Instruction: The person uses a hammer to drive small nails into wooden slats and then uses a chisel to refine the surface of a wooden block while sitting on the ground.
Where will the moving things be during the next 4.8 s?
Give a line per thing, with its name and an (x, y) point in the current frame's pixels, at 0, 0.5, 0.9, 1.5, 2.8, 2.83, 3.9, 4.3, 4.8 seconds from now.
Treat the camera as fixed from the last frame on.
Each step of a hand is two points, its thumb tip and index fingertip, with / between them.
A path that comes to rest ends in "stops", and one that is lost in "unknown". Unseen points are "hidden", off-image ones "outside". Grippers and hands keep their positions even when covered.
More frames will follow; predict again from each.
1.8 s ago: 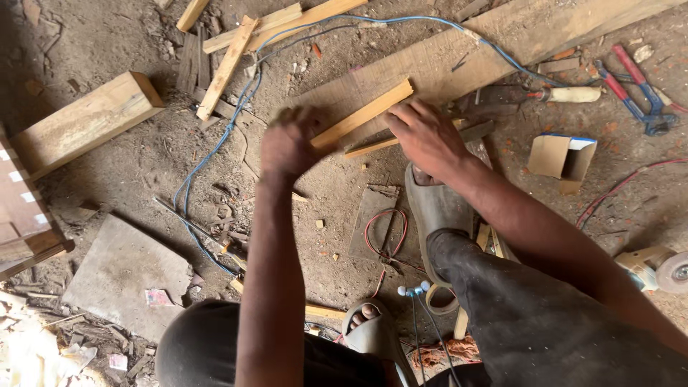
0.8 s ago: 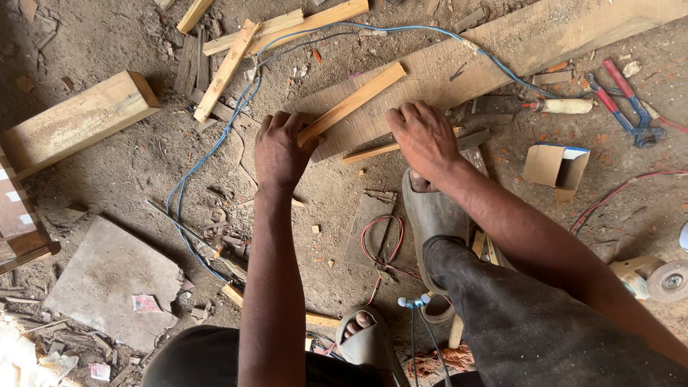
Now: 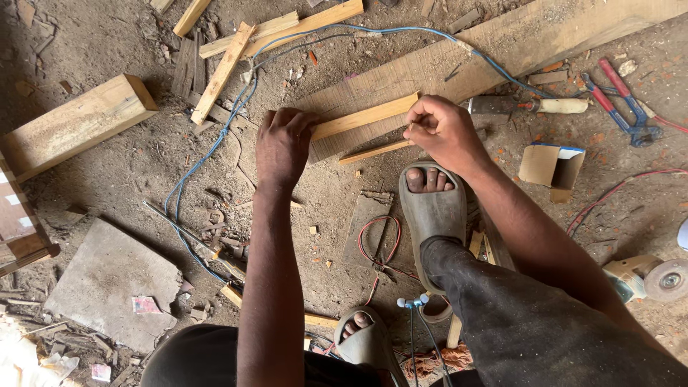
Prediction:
hammer with wooden handle: (489, 224) (489, 224) (489, 224) (489, 224) (461, 155) (457, 154) (514, 182) (505, 170) (407, 167)
light wooden slat: (360, 117) (351, 108) (355, 108) (355, 108) (342, 118) (343, 117) (345, 115) (345, 115) (362, 111)
left hand: (313, 128)/(314, 120) (319, 137)/(308, 116) (408, 155)/(427, 134) (424, 121)/(435, 120) (409, 99)/(407, 68) (409, 98)/(406, 65) (474, 71)/(473, 73) (403, 87)/(398, 73) (298, 136)/(299, 131)
right hand: (407, 130)/(410, 122) (405, 129)/(402, 115) (429, 153)/(434, 128) (485, 198)/(501, 181) (470, 210)/(466, 192) (468, 208)/(465, 187) (505, 229)/(501, 231) (489, 218)/(489, 217) (426, 215)/(425, 211)

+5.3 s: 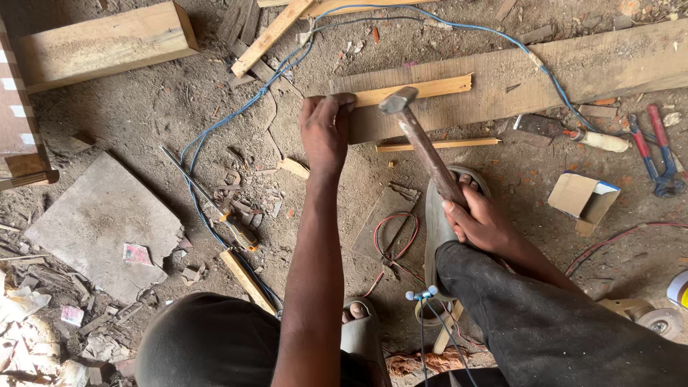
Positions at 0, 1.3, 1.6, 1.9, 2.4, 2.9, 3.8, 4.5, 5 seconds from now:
hammer with wooden handle: (430, 157) (528, 179) (540, 205) (528, 200) (528, 200) (528, 200) (528, 200) (528, 201) (519, 155)
light wooden slat: (406, 92) outside stops
light wooden slat: (439, 144) (439, 144) (496, 148) (529, 103) (436, 74) (432, 68) (414, 83) (396, 82) (397, 87)
left hand: (350, 104)/(348, 94) (419, 156)/(431, 139) (429, 159)/(436, 147) (448, 135)/(451, 129) (384, 100)/(391, 86) (388, 84)/(388, 75) (495, 142)/(493, 131) (456, 66)/(457, 70) (459, 80)/(459, 77)
right hand: (445, 204)/(445, 207) (505, 225)/(494, 224) (503, 248)/(525, 240) (519, 194)/(533, 174) (512, 104)/(501, 86) (510, 81)/(509, 73) (501, 134)/(502, 128) (503, 242)/(506, 246) (508, 220)/(501, 207)

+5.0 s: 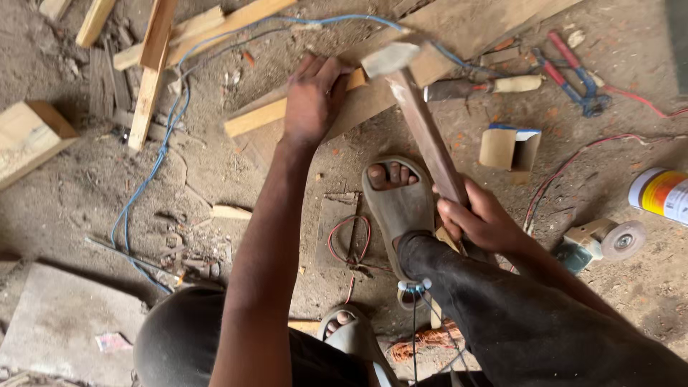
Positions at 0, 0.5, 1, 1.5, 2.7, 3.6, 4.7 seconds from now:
hammer with wooden handle: (428, 140) (409, 132) (402, 138) (498, 137) (337, 167) (304, 171) (356, 186)
light wooden slat: (282, 108) (281, 106) (278, 107) (299, 98) (303, 90) (308, 86) hidden
left hand: (346, 75)/(344, 73) (346, 77)/(342, 52) (343, 77)/(334, 59) (382, 71)/(383, 66) (243, 115)/(243, 110) (253, 111)/(227, 97) unknown
right hand: (443, 205)/(434, 192) (432, 200)/(431, 192) (423, 196)/(424, 183) (483, 200)/(479, 191) (384, 204)/(367, 180) (374, 215)/(368, 191) (400, 216)/(405, 203)

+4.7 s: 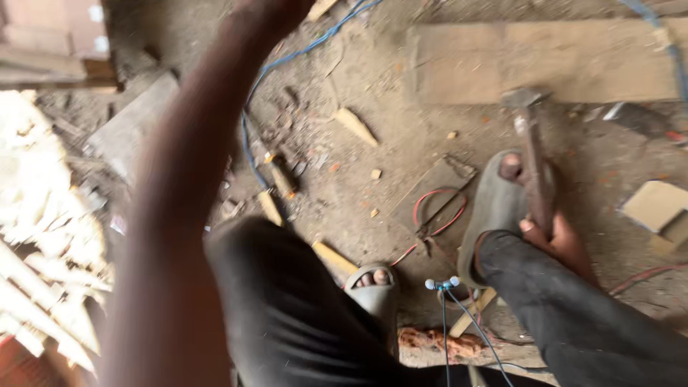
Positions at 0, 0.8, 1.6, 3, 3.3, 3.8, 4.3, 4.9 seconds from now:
hammer with wooden handle: (535, 167) (545, 155) (527, 138) (568, 228) stops
thick pale wooden slat: (270, 209) (270, 209) (280, 227) (515, 96) (557, 53) (572, 55) outside outside
thin yellow wooden slat: hidden (297, 287) (297, 287) (526, 106) (566, 72) (585, 67) (597, 69) (567, 64)
short flat wooden strip: (335, 258) (320, 179) (317, 188) stops
small blue cardboard nail box: (658, 213) (658, 213) (658, 213) (658, 213) (683, 229) outside outside (687, 233)
right hand: (524, 223)/(532, 216) (527, 211)/(534, 215) (516, 197)/(526, 204) outside (675, 245)/outside outside outside (681, 254)/(686, 247)

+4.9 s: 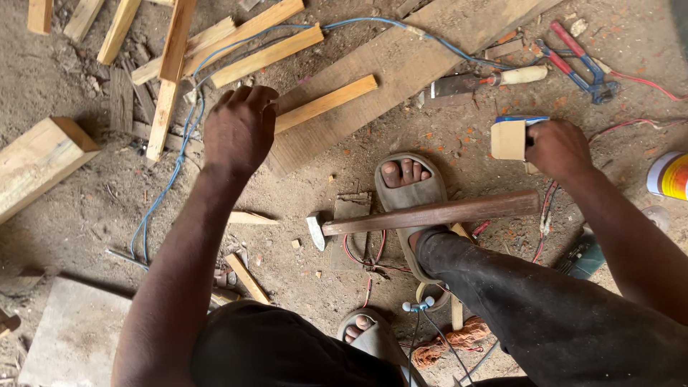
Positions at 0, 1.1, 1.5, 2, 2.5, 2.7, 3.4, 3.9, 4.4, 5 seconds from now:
hammer with wooden handle: (419, 215) (419, 215) (419, 215) (419, 215) (419, 215) (419, 215) (419, 215) (405, 214) (436, 197) (428, 161)
thin yellow wooden slat: (320, 105) (298, 115) (279, 114) (284, 110) (296, 112) (297, 111) (296, 135) (267, 154) (267, 148) (268, 149)
small blue cardboard nail box: (517, 139) (503, 152) stops
left hand: (282, 110)/(275, 103) (264, 142)/(248, 129) (241, 140)/(243, 141) (277, 147)/(267, 141) (280, 134)/(262, 112) (285, 138)/(261, 120) (388, 181)/(389, 161) (340, 105)/(337, 110) (329, 103)/(329, 107) (326, 102)/(326, 110)
right hand: (529, 153)/(529, 145) (453, 55)/(456, 45) (400, 37)/(403, 37) (380, 105)/(383, 105) (392, 178)/(390, 174) (400, 176)/(395, 173) (394, 175)/(391, 169) (430, 230)/(442, 200) (477, 245)/(484, 235) (457, 242)/(467, 241)

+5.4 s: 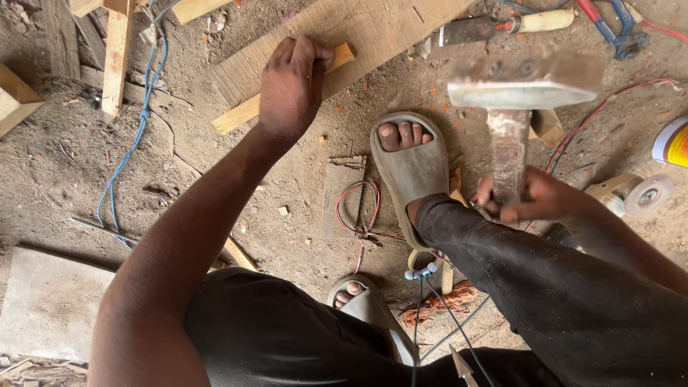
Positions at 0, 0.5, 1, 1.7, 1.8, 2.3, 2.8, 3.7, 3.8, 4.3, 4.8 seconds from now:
hammer with wooden handle: (510, 145) (453, 118) (396, 119) (403, 110) (419, 117) (425, 147) (425, 147) (425, 147) (425, 147) (425, 147) (417, 144)
thin yellow wooden slat: (258, 105) (259, 104) (253, 103) (253, 107) (256, 102) (314, 25) (321, 27) (314, 20) (314, 20) (314, 20) (324, 25)
left hand: (321, 50)/(320, 60) (330, 60)/(326, 60) (334, 71)/(316, 23) (326, 60)/(318, 19) (325, 61)/(320, 17) (324, 65)/(300, 8) (290, 79)/(266, 39) (324, 114)/(318, 86) (345, 124)/(338, 92) (341, 114)/(345, 100) (260, 55)/(268, 63)
right hand: (497, 215)/(491, 204) (468, 191)/(470, 188) (432, 167)/(439, 148) (433, 168)/(434, 140) (440, 180)/(444, 164) (428, 73)/(428, 73) (408, 19)/outside (395, 51)/(391, 53) (381, 69)/(379, 67) (376, 140)/(371, 119) (435, 182)/(447, 151)

